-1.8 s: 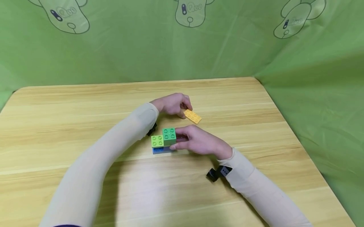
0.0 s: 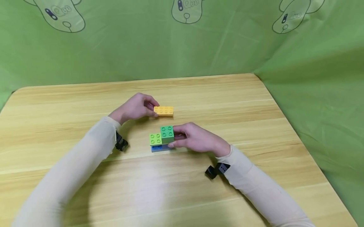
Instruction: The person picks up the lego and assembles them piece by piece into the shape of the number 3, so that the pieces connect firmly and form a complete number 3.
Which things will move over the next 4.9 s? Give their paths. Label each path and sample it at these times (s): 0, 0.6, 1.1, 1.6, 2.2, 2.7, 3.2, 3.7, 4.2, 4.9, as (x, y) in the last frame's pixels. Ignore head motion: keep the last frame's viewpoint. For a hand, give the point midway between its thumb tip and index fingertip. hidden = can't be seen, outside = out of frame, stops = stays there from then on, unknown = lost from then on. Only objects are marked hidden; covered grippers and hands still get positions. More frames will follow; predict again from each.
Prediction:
yellow flat lego plate: (163, 111) (157, 111) (151, 112) (146, 116) (141, 118) (138, 119) (137, 121) (134, 123) stops
left hand: (167, 111) (161, 112) (155, 113) (150, 116) (145, 119) (142, 121) (142, 123) (138, 124) (138, 127) (136, 129)

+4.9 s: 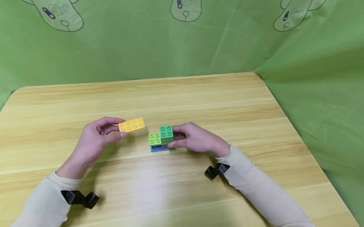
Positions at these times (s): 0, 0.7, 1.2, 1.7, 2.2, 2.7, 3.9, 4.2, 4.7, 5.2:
yellow flat lego plate: (131, 125) (135, 127) (137, 127) (139, 125) (141, 126) (150, 128) (159, 130) stops
left hand: (135, 128) (138, 129) (140, 130) (142, 128) (144, 128) (152, 130) (161, 132) stops
right hand: (175, 141) (175, 141) (175, 141) (175, 141) (175, 141) (174, 140) (173, 140) (174, 140) (174, 136) (175, 128)

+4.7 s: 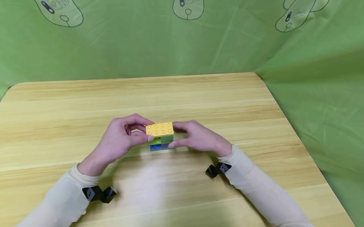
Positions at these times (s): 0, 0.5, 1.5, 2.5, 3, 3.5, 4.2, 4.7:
yellow flat lego plate: (160, 130) (160, 129) (159, 131) (160, 130) (160, 130) (159, 126) (161, 108) (160, 103)
green and blue lego stack: (162, 143) (162, 143) (162, 143) (162, 143) (162, 143) (160, 140) (163, 130) (163, 124)
left hand: (162, 132) (162, 131) (163, 132) (163, 132) (160, 136) (161, 136) (162, 125) (162, 120)
right hand: (174, 136) (175, 127) (176, 129) (177, 129) (177, 130) (175, 126) (178, 107) (181, 105)

